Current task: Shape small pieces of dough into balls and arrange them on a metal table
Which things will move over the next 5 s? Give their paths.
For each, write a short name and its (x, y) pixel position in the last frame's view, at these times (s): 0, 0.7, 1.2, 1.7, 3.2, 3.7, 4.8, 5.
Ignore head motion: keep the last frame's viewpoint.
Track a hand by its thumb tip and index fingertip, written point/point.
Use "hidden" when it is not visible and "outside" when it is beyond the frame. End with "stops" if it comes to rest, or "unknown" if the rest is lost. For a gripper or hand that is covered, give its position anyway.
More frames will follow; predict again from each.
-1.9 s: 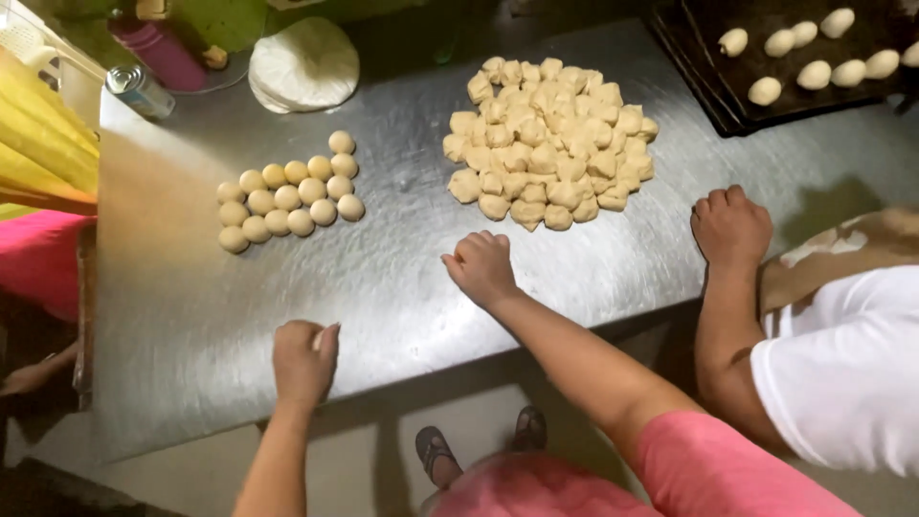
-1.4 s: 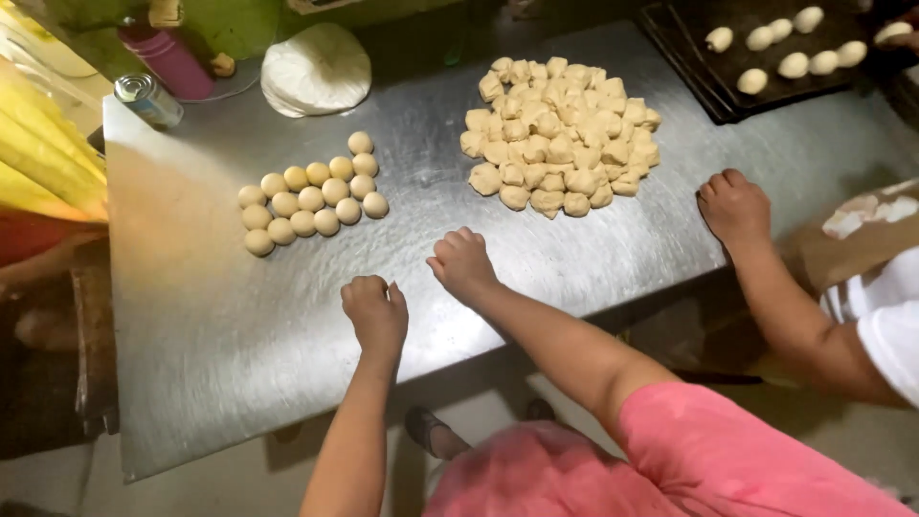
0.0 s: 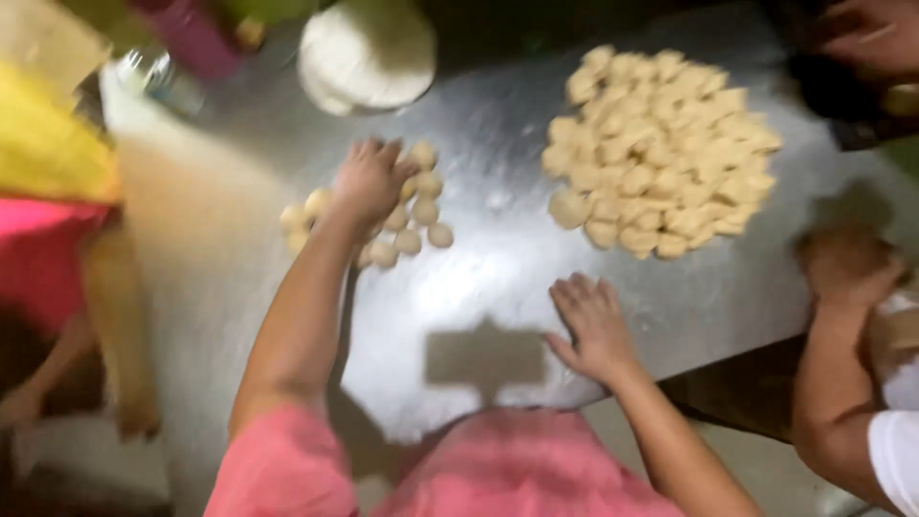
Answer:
small dough ball: (569, 207) (574, 197) (598, 188) (442, 381) hidden hidden hidden hidden
small dough ball: hidden (653, 137) (665, 283) hidden hidden hidden hidden hidden
left hand: (410, 161)/(399, 146) (590, 210)/(577, 168) (637, 202)/(627, 187) (465, 392)/(446, 383) (496, 270)/(487, 265) (447, 340)/(422, 350) (439, 369)/(430, 377) (410, 404)/(403, 409)
right hand: (542, 327)/(552, 281) (636, 159)/(659, 142) (667, 295)/(680, 281) (600, 336)/(605, 334) (597, 328)/(606, 326) (574, 305)/(590, 304) (604, 299)/(616, 300) (626, 329)/(634, 333)

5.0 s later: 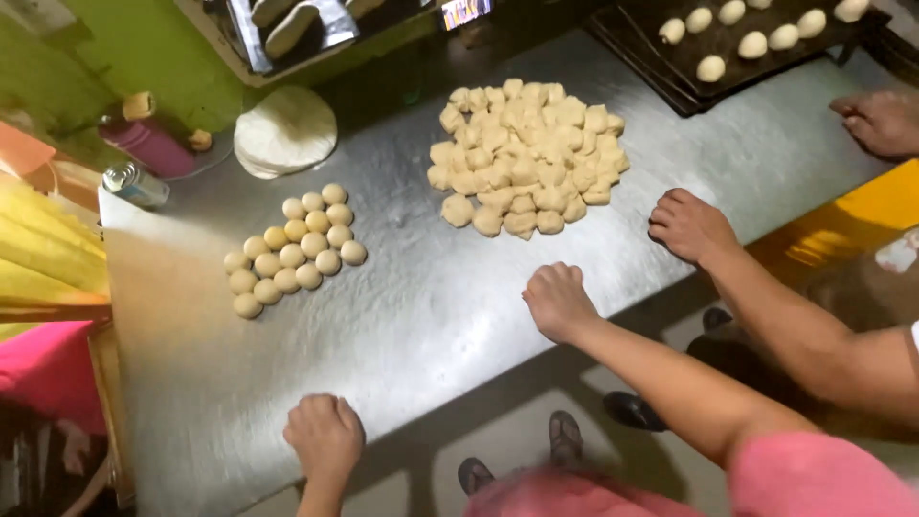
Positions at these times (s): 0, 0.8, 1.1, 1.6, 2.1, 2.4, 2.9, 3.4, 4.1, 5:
small dough ball: hidden hidden hidden hidden hidden hidden hidden (461, 301) (238, 194) (242, 224)
small dough ball: hidden hidden hidden hidden hidden hidden hidden hidden (446, 198) (415, 286)
small dough ball: hidden hidden hidden hidden hidden hidden hidden hidden (474, 210) (468, 280)
left hand: (342, 394)/(336, 400) (330, 359)/(328, 381) (316, 342)/(315, 361) (315, 349)/(317, 368) (328, 359)/(327, 373) (340, 386)/(335, 400) (357, 342)/(353, 352) (452, 319)/(445, 296) (246, 205)/(239, 188) (429, 291)/(420, 269)
right hand: (517, 288)/(531, 293) (501, 280)/(519, 286) (490, 251)/(506, 262) (479, 251)/(500, 255) (493, 250)/(516, 260) (503, 280)/(523, 281) (458, 281)/(475, 281) (463, 318)/(459, 300) (491, 306)/(500, 261) (465, 263)/(456, 261)

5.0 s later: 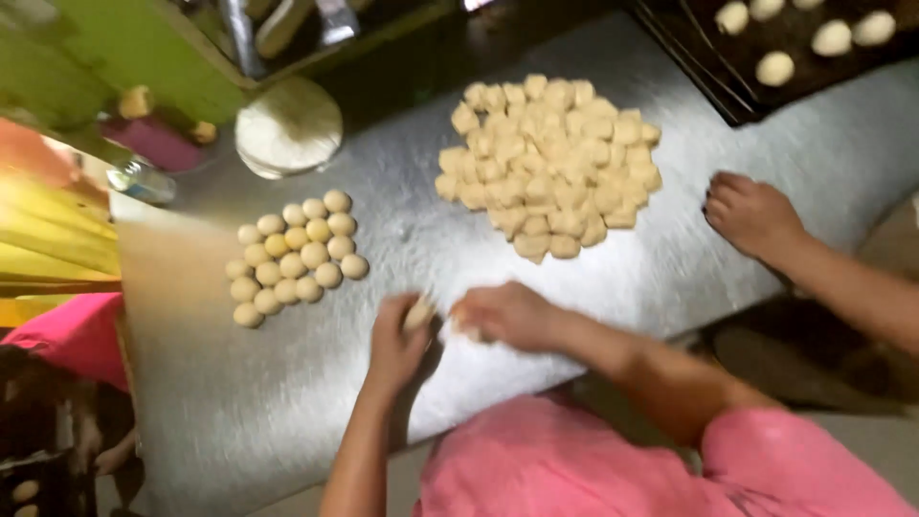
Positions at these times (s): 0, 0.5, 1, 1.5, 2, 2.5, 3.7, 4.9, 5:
left hand: (430, 321)/(422, 297) (342, 398)/(335, 399) (332, 413)/(322, 415) (322, 432)/(315, 437) (324, 415)/(315, 420) (316, 395)/(308, 401) (323, 387)/(324, 401) (324, 387)/(321, 398) (322, 363)/(320, 377)
right hand: (464, 304)/(457, 298) (480, 294)/(486, 294) (500, 332)/(514, 326) (524, 312)/(537, 310) (521, 321)/(533, 326) (501, 308)/(514, 314) (474, 306)/(503, 311) (479, 314)/(504, 314) (463, 289)/(488, 294)

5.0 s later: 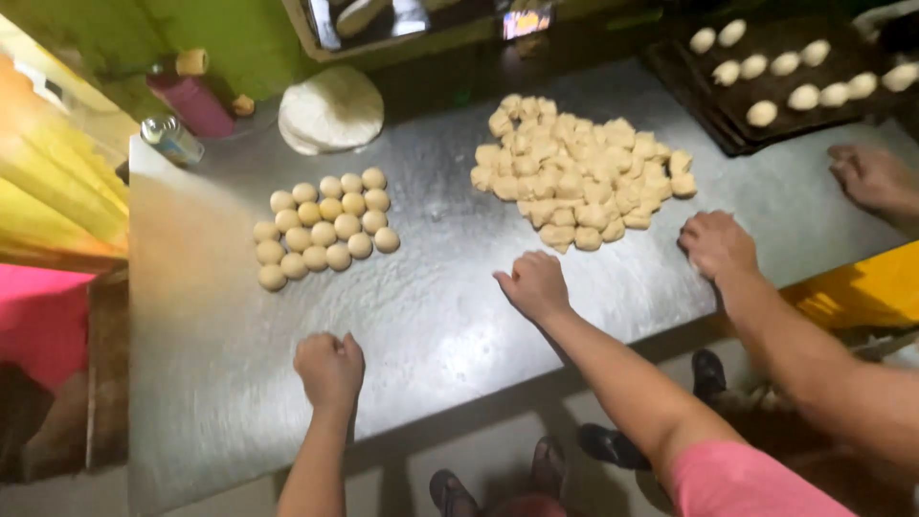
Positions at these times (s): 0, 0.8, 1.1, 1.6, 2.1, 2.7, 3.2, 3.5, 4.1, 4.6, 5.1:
small dough ball: hidden (498, 319) (488, 324) (260, 217) (240, 227) stops
small dough ball: hidden hidden hidden hidden (485, 168) (464, 254) (418, 367) (430, 376) hidden hidden hidden
small dough ball: hidden hidden hidden hidden hidden hidden (441, 374) (454, 392) hidden hidden hidden
left hand: (345, 337)/(341, 351) (495, 339)/(492, 313) (493, 331)/(488, 309) (259, 210)/(244, 197) (470, 177)/(463, 143) (465, 276)/(449, 247) (432, 383)/(397, 364) (436, 392)/(417, 348) (372, 393)/(352, 390) (347, 371)/(338, 376) (357, 365)/(344, 373)
right hand: (494, 275)/(516, 282) (505, 335)/(495, 300) (557, 220)/(565, 199) (576, 303)/(589, 284) (586, 313)/(613, 282) (701, 260)/(682, 215) (571, 317)/(571, 284) (480, 432)/(475, 373) (547, 324)/(562, 315) (556, 295)/(565, 300) (532, 291)/(539, 291)

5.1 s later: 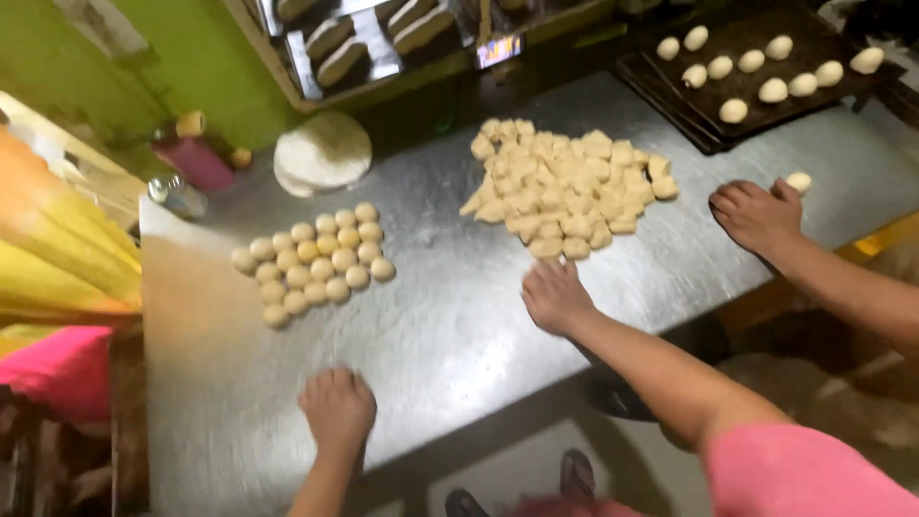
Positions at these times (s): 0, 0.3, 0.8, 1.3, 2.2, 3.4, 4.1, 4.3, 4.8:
small dough ball: hidden hidden hidden hidden hidden (408, 326) (440, 325) stops
small dough ball: hidden hidden hidden hidden hidden (471, 290) (460, 313) stops
small dough piece: hidden hidden hidden hidden hidden hidden hidden (480, 135) (372, 332)
small dough piece: hidden hidden hidden hidden hidden (468, 139) (481, 133) (488, 116) (555, 267)
left hand: (358, 375)/(347, 383) (362, 410)/(356, 415) (359, 406)/(355, 415) (362, 402)/(357, 412) (391, 369)/(387, 388) (412, 341)/(408, 316) (485, 174)/(458, 143) (484, 138)/(466, 109) (393, 317)/(385, 323)
right hand: (520, 289)/(528, 288) (536, 316)/(544, 320) (530, 317)/(540, 323) (525, 313)/(540, 322) (510, 291)/(528, 306) (462, 312)/(462, 294) (488, 127)/(486, 96) (488, 123)/(486, 107) (536, 275)/(545, 262)

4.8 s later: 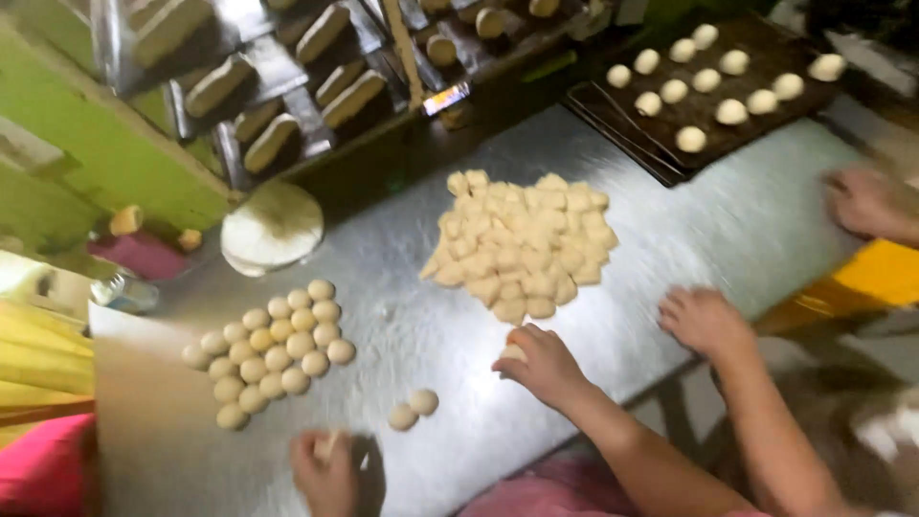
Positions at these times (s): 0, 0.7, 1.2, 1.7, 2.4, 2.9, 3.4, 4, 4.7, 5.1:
left hand: (347, 425)/(341, 431) outside (348, 499)/(343, 505) (347, 511)/(336, 516) (344, 484)/(340, 489) (353, 506)/(351, 505) (357, 500)/(350, 488) outside (345, 455)/(338, 451) (351, 480)/(345, 472)
right hand: (496, 359)/(507, 340) (496, 409)/(513, 393) (526, 386)/(541, 382) (509, 378)/(524, 371) (482, 389)/(497, 386) (473, 403)/(487, 402) (478, 399)/(490, 400) (492, 413)/(515, 414) (460, 375)/(482, 387) (484, 385)/(508, 396)

